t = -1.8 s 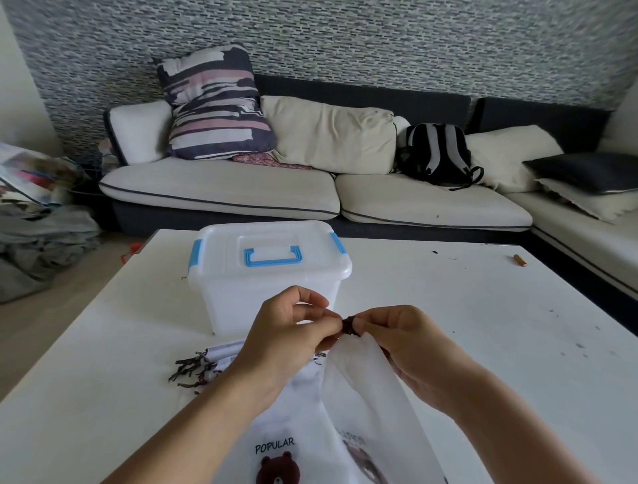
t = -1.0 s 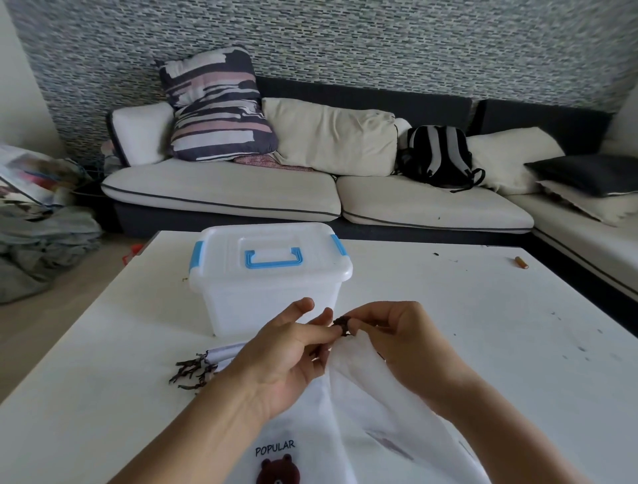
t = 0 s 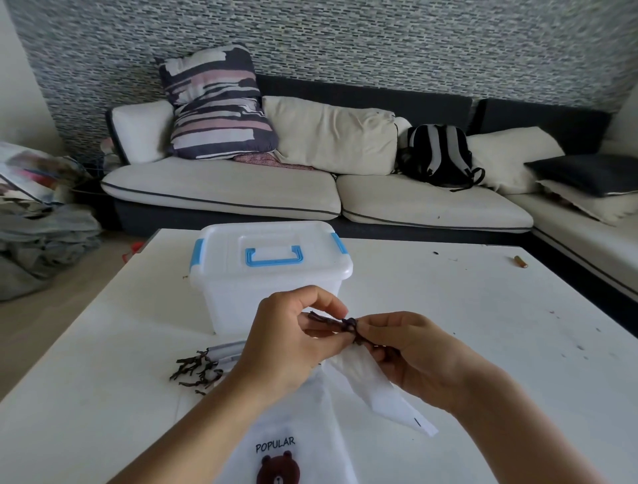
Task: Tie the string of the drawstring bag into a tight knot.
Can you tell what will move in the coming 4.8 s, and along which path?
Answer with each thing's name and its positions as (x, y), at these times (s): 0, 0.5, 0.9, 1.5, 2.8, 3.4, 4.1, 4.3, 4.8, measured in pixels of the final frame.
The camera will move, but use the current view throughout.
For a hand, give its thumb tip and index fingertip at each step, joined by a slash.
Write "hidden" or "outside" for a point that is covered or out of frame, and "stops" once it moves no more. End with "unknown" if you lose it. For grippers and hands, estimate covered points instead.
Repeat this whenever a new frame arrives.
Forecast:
white drawstring bag with bear print: (377, 387) (379, 410) (388, 409) (396, 419) (387, 409) (360, 408) (358, 402) (358, 409) (355, 407)
left hand: (353, 338)/(346, 321) (345, 326)/(353, 319) (349, 322)/(346, 322) (332, 319)/(330, 325) (339, 319)/(344, 320) (320, 301)/(320, 309) (303, 315)/(300, 320) (293, 320)/(297, 320) (302, 316)/(300, 327)
right hand: (357, 332)/(343, 342) (355, 331)/(343, 338) (358, 326)/(346, 332) (360, 326)/(340, 328) (372, 320)/(357, 319) (361, 331)/(351, 327) (376, 338)/(363, 329) (374, 336)/(365, 330) (361, 327)/(340, 323)

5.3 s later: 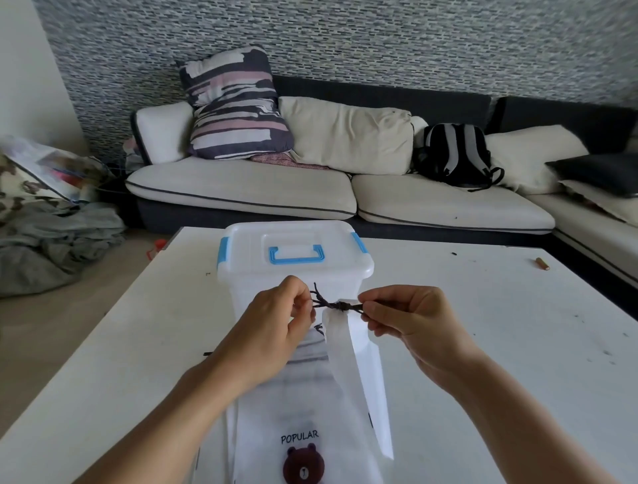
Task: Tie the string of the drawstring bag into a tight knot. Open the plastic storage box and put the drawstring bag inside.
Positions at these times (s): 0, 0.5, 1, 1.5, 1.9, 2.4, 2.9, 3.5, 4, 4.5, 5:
white drawstring bag with bear print: (359, 379) (342, 348) (232, 376) (257, 377) (280, 381) (303, 367) (286, 379) (283, 365) (275, 378) (315, 261) (312, 255)
translucent storage box with blue latches: (294, 281) (294, 281) (301, 291) (321, 299) (338, 292) (337, 304) (337, 292) (326, 287) (308, 282) (310, 299) (310, 299)
translucent box lid with blue handle: (295, 250) (295, 250) (295, 250) (295, 250) (295, 250) (328, 262) (348, 244) (328, 244) (378, 181) (467, 358) (468, 369)
left hand: (308, 304)/(306, 309) (288, 304)/(281, 279) (234, 292)/(233, 264) (264, 297)/(268, 274) (266, 304)/(273, 281) (261, 299)/(270, 273) (277, 303)/(273, 246) (262, 289)/(229, 231) (250, 308)/(236, 265) (253, 254)/(252, 236) (290, 251)/(264, 254)
right hand: (367, 310)/(362, 303) (347, 258)/(327, 278) (358, 244)/(369, 258) (324, 228)/(335, 208) (261, 272)/(244, 262) (330, 304)/(332, 266) (350, 224)/(355, 229) (324, 223)/(326, 232) (396, 160)/(392, 162) (464, 323)/(470, 325) (353, 256)/(354, 255)

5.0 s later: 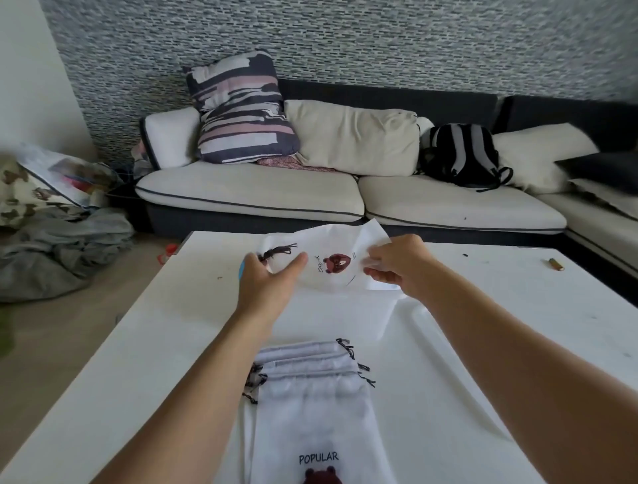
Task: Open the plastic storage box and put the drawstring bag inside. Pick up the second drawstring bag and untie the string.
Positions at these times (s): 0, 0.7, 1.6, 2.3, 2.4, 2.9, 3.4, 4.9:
white drawstring bag with bear print: (329, 259) (363, 280) stops
white drawstring bag with bear print: (317, 443) (317, 443) (360, 361) (370, 340) (374, 331) (384, 320) (384, 332) (412, 401)
left hand: (306, 255)/(278, 258) (278, 300)/(278, 277) (306, 284)/(300, 305) (289, 248)/(305, 249) (286, 248)/(304, 253) (248, 249)/(267, 252) (191, 231)/(208, 243) (382, 291)/(402, 289)
right hand: (368, 260)/(369, 258) (372, 263)/(369, 265) (384, 264)/(391, 278) (424, 269)/(415, 277) (427, 264)/(421, 274) (470, 242)/(449, 254) (506, 241)/(510, 264) (384, 282)/(374, 284)

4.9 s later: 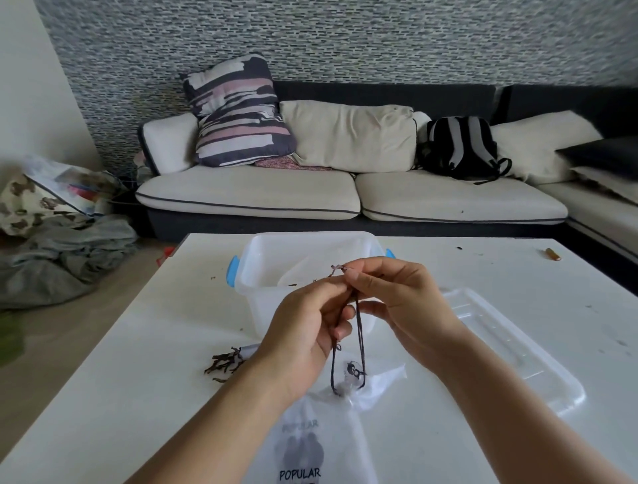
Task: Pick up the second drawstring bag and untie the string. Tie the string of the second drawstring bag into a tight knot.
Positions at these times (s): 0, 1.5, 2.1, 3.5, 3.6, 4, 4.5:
white drawstring bag with bear print: (359, 384) (350, 375) (346, 334) (318, 368) (311, 370) (343, 359) (358, 359)
left hand: (350, 282)/(366, 280) (353, 280)/(360, 285) (265, 248)/(278, 247) (282, 277)/(289, 273) (283, 275)/(290, 272) (306, 284)/(263, 228) (332, 315)/(326, 302)
right hand: (350, 274)/(343, 276) (339, 282)/(334, 320) (391, 253)/(392, 256) (291, 402)/(311, 344) (292, 386)/(308, 360) (326, 336)/(348, 340) (344, 310)/(371, 328)

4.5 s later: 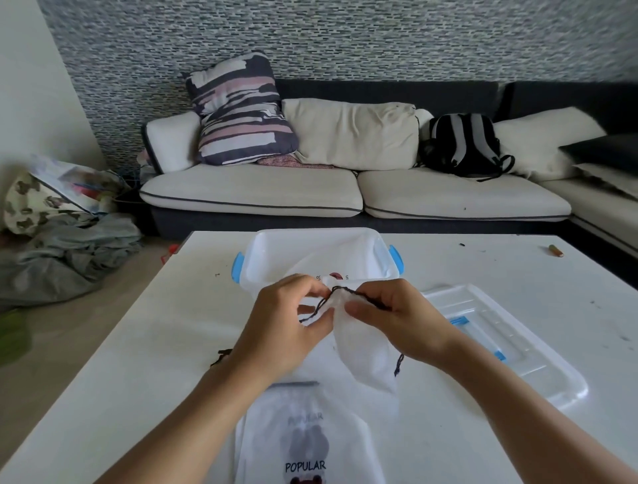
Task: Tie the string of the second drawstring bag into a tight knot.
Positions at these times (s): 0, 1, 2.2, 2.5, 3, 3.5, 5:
white drawstring bag with bear print: (363, 351) (352, 358) (371, 379) (374, 394) (366, 397) (376, 394) (349, 373)
left hand: (337, 309)/(331, 296) (325, 288)/(313, 321) (342, 285)/(344, 323) (338, 292)/(357, 308) (356, 303)/(358, 328) (348, 299)/(367, 316) (306, 284)/(310, 275)
right hand: (349, 304)/(376, 321) (356, 281)/(365, 320) (344, 303)/(336, 303) (356, 285)/(355, 294) (351, 293)/(350, 294) (360, 297)/(350, 293) (348, 298)/(349, 310)

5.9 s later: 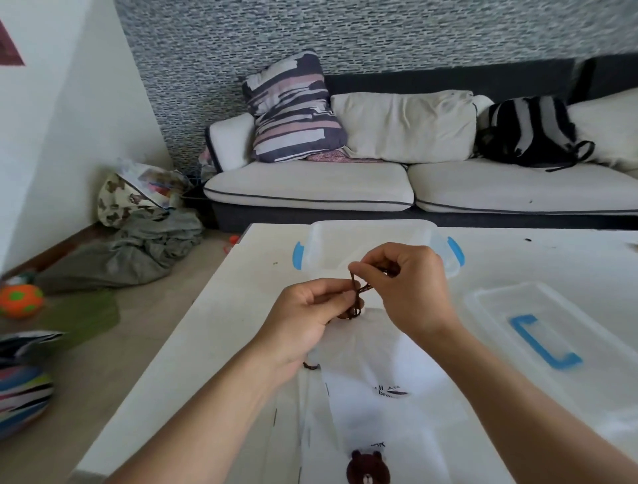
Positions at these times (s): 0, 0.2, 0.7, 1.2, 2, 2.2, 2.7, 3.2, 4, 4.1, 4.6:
white drawstring bag with bear print: (374, 377) (354, 378) (351, 375) (354, 374) (338, 365) (337, 366) (346, 348) (349, 364) (350, 360) (351, 358) (367, 359)
left hand: (352, 295)/(361, 287) (341, 296)/(348, 286) (338, 293)/(346, 287) (339, 293)/(349, 292) (331, 273)/(337, 265) (332, 273)/(335, 262) (342, 284)/(345, 271) (349, 293)/(353, 287) (349, 288)/(355, 277) (340, 279)/(346, 266) (368, 284)/(372, 275)
right hand: (353, 265)/(361, 274) (336, 265)/(344, 275) (337, 274)/(326, 268) (331, 278)/(332, 273) (343, 277)/(336, 284) (343, 285)/(340, 289) (345, 282)/(360, 300) (353, 266)/(350, 284) (353, 267)/(349, 259) (365, 263)/(362, 256) (380, 273)/(375, 279)

